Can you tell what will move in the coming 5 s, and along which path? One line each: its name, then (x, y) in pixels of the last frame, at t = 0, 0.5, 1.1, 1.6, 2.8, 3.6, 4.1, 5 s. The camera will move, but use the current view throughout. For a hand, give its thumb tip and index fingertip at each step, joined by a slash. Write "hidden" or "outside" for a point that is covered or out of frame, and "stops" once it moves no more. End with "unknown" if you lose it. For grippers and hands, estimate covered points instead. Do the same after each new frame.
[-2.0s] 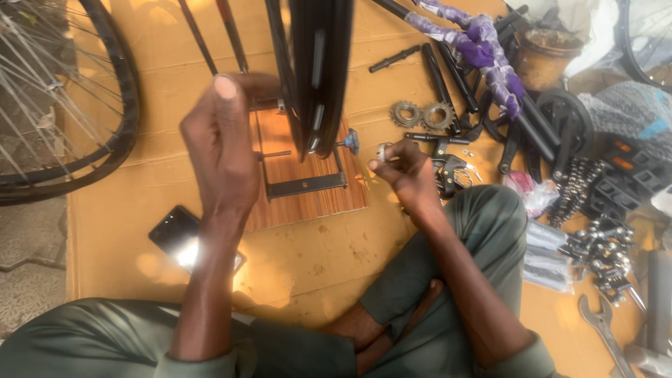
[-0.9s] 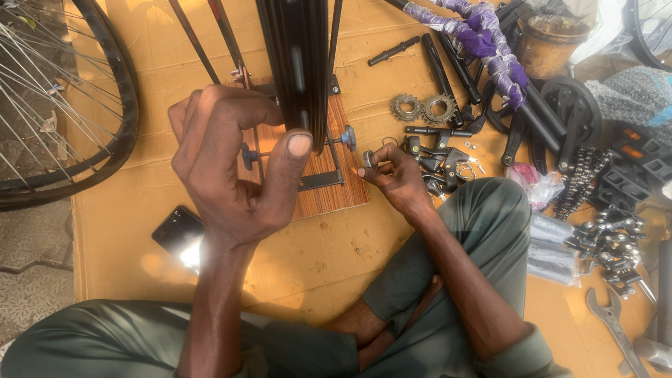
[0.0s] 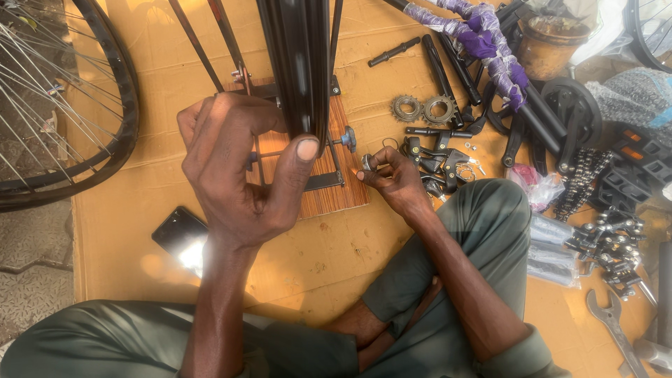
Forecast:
black spoked bicycle wheel: (299, 63) (302, 65) (300, 59) (295, 54) (297, 16) outside outside outside
round silver spoke wrench: (366, 163) (366, 165) (367, 163) (368, 163) (356, 101) hidden hidden hidden
left hand: (313, 137)/(286, 133) (316, 147)/(294, 153) (308, 145)/(290, 127) (313, 149)/(312, 143) (309, 139)/(288, 112) outside outside (266, 22)/outside
right hand: (358, 175)/(372, 171) (357, 177)/(371, 171) (359, 175)/(372, 170) (360, 176)/(372, 170) (342, 130)/(364, 78) outside outside outside

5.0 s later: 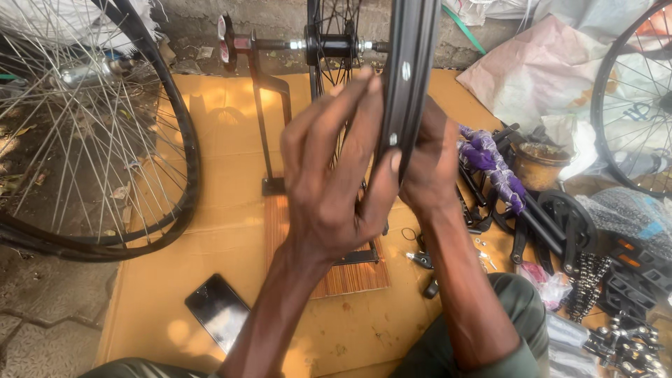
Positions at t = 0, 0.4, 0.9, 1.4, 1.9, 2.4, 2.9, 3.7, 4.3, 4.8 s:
black spoked bicycle wheel: (399, 100) (409, 87) (399, 108) (402, 112) (409, 99) (411, 104) (412, 106) (417, 102) (412, 111) (410, 116)
round silver spoke wrench: hidden hidden (378, 70) (386, 60) hidden hidden hidden hidden hidden (395, 47)
left hand: (392, 151)/(373, 87) (411, 91)/(385, 20) (361, 91)/(380, 56) (353, 107)/(352, 74) (407, 103)/(389, 44) (418, 80)/(397, 31) (416, 66)/(399, 31) (413, 86)/(398, 33) (396, 61)/(408, 45) (367, 47)/(397, 73)
right hand: (388, 127)/(389, 112) (401, 73)/(396, 27) (390, 72)/(416, 73) (398, 85)/(422, 51) (407, 84)/(394, 68) (427, 51)/(400, 40) (411, 50)/(411, 51) (413, 76)/(401, 66) (414, 56)/(413, 47) (413, 82)/(421, 79)

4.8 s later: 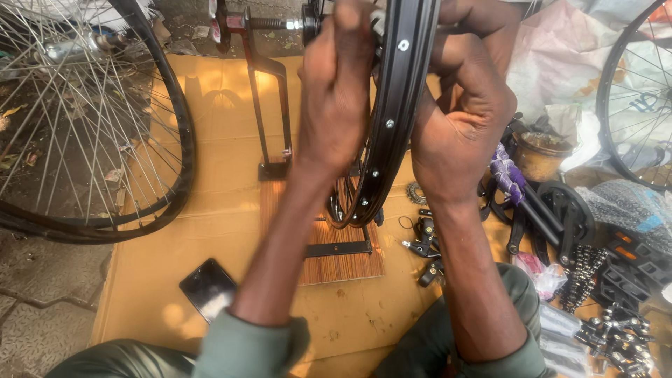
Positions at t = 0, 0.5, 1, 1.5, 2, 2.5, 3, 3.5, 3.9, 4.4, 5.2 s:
black spoked bicycle wheel: (394, 100) (387, 95) (400, 91) (393, 97) (385, 134) (371, 161) (363, 180) (367, 176) (375, 173) (379, 168) (372, 163)
round silver spoke wrench: (378, 23) (420, 98) (430, 97) (437, 97) (442, 96) (410, 238) (388, 252) (385, 250) (387, 246) (393, 243) (392, 243)
left hand: (346, 22)/(383, 54) (379, 157)/(363, 101) (403, 57)/outside (397, 50)/(389, 19) (359, 175)/(365, 154) (294, 185)/(322, 181) (291, 188)/(322, 187) (318, 206)/(329, 195) (362, 224)/(354, 206) (380, 220)/(366, 214) (383, 219)/(369, 216)
right hand: (395, 62)/(405, 59) (396, 115)/(429, 69) (409, 25)/(393, 23) (397, 37)/(400, 34) (435, 112)/(436, 114) (406, 243)/(412, 244) (381, 253)/(391, 258) (379, 253)/(386, 256) (384, 246)/(388, 254) stops

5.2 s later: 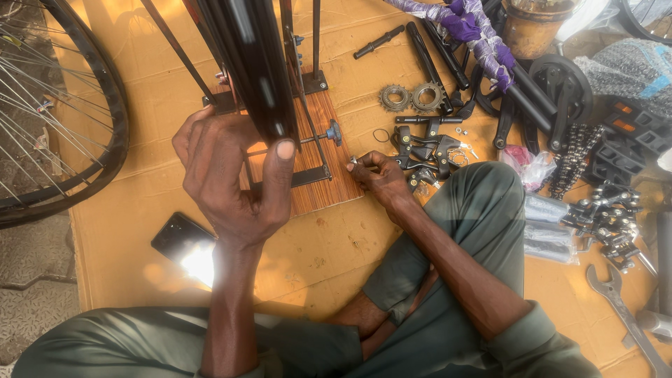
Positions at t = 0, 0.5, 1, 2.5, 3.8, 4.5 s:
black spoked bicycle wheel: (255, 61) (261, 67) (259, 65) (258, 62) (247, 40) outside
round silver spoke wrench: (354, 162) (359, 140) (355, 123) (362, 140) (354, 111) (301, 41)
left hand: (288, 138)/(275, 136) (288, 142)/(273, 143) (290, 140)/(274, 143) (289, 151)/(273, 139) (289, 153)/(287, 127) (263, 103)/(226, 59)
right hand: (347, 165)/(355, 171) (356, 148)/(360, 144) (351, 130)/(351, 127) (359, 140)/(358, 146) (347, 133)/(380, 88) (277, 67)/(267, 5)

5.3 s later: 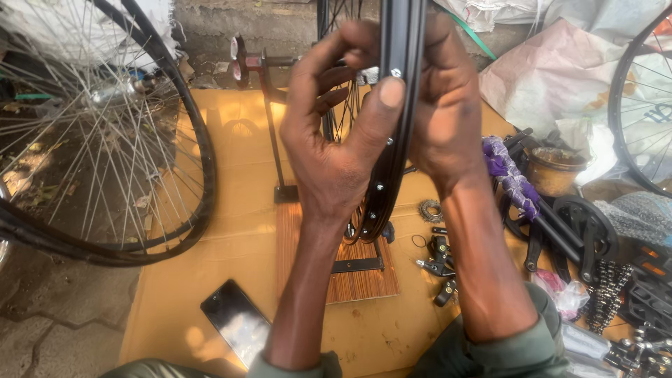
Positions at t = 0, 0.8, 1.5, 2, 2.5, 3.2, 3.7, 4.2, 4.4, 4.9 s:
black spoked bicycle wheel: (391, 110) (383, 126) (383, 121) (379, 118) (392, 119) (391, 125) (397, 126) (399, 125) (400, 121) (397, 162)
round silver spoke wrench: (370, 75) (369, 106) (367, 93) (358, 47) (372, 53) hidden hidden hidden hidden hidden
left hand: (387, 100)/(354, 51) (352, 62)/(396, 112) (348, 89)/(373, 83) (374, 177)/(362, 152) (390, 85)/(369, 45) (390, 88)/(373, 54) (394, 78)/(381, 43) (398, 64)/(391, 47) (399, 62)/(390, 36) (396, 109)/(391, 100)
right hand: (385, 81)/(394, 46) (361, 120)/(392, 94) (357, 112)/(374, 68) (369, 65)/(381, 50) (404, 57)/(390, 48) (402, 62)/(391, 63) (398, 93)/(386, 90) (398, 85)/(397, 46) (397, 70)/(404, 78) (416, 102)/(417, 99)

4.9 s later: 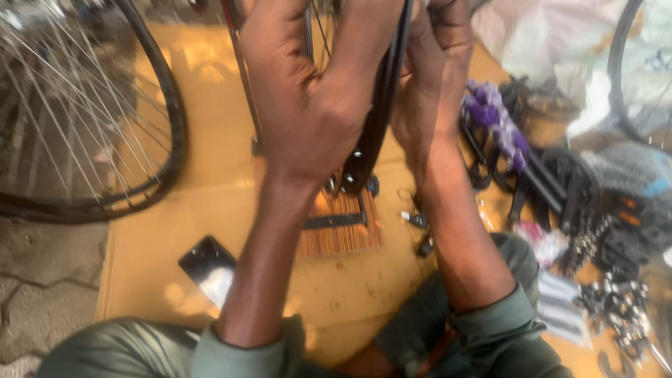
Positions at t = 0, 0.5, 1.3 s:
black spoked bicycle wheel: (378, 89) (354, 119) (376, 122)
round silver spoke wrench: hidden (430, 177) (417, 199)
left hand: (378, 6)/outside (289, 152)/(315, 149) (371, 167)/(349, 160)
right hand: (407, 17)/(407, 15) (420, 180)/(429, 184) (410, 201)/(417, 209)

